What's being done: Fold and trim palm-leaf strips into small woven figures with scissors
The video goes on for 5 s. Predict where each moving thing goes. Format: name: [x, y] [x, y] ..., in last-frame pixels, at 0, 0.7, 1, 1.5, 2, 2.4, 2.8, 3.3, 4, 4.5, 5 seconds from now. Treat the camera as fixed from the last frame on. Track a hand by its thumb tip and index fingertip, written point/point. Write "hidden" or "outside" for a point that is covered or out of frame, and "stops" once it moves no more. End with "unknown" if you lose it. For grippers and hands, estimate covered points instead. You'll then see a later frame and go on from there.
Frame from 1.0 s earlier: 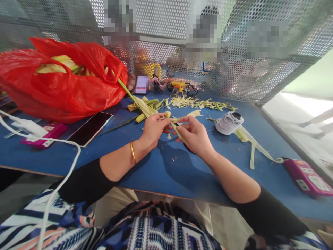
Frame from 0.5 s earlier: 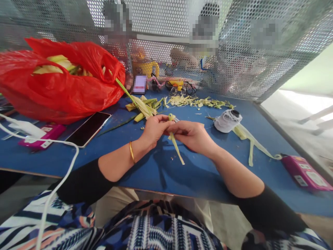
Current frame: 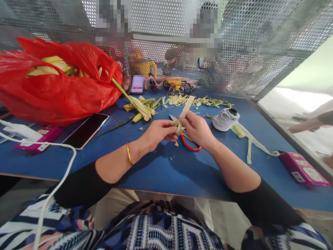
pale green leaf strip with a woven knot: [181, 123] [176, 122] [176, 123] [175, 124] [175, 125] [175, 126] [177, 127] [182, 136] [181, 132] [176, 125] [171, 117]
left hand: [182, 129]/[180, 129] [179, 124]/[175, 124] [176, 124]/[168, 120] [177, 127]/[170, 125] [175, 126]/[171, 124] [176, 127]/[171, 126] [179, 130]/[176, 127] [186, 142]/[183, 141] [186, 136]/[180, 138] [181, 125]/[177, 129] [175, 124]/[174, 120]
right hand: [180, 119]/[180, 123] [182, 122]/[185, 120] [181, 127]/[179, 124] [180, 120]/[183, 126] [183, 125]/[184, 129] [180, 124]/[180, 130] [180, 122]/[177, 123] [178, 122]/[182, 125] [184, 112]/[185, 114] [182, 119]/[180, 118] [171, 130]/[171, 134]

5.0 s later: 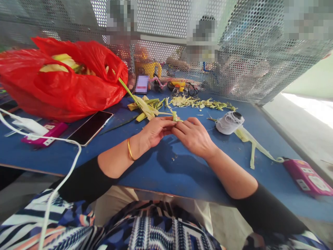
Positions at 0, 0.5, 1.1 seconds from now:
right hand: [175, 131]/[174, 135] [174, 131]/[174, 134] [170, 142]/[174, 145]

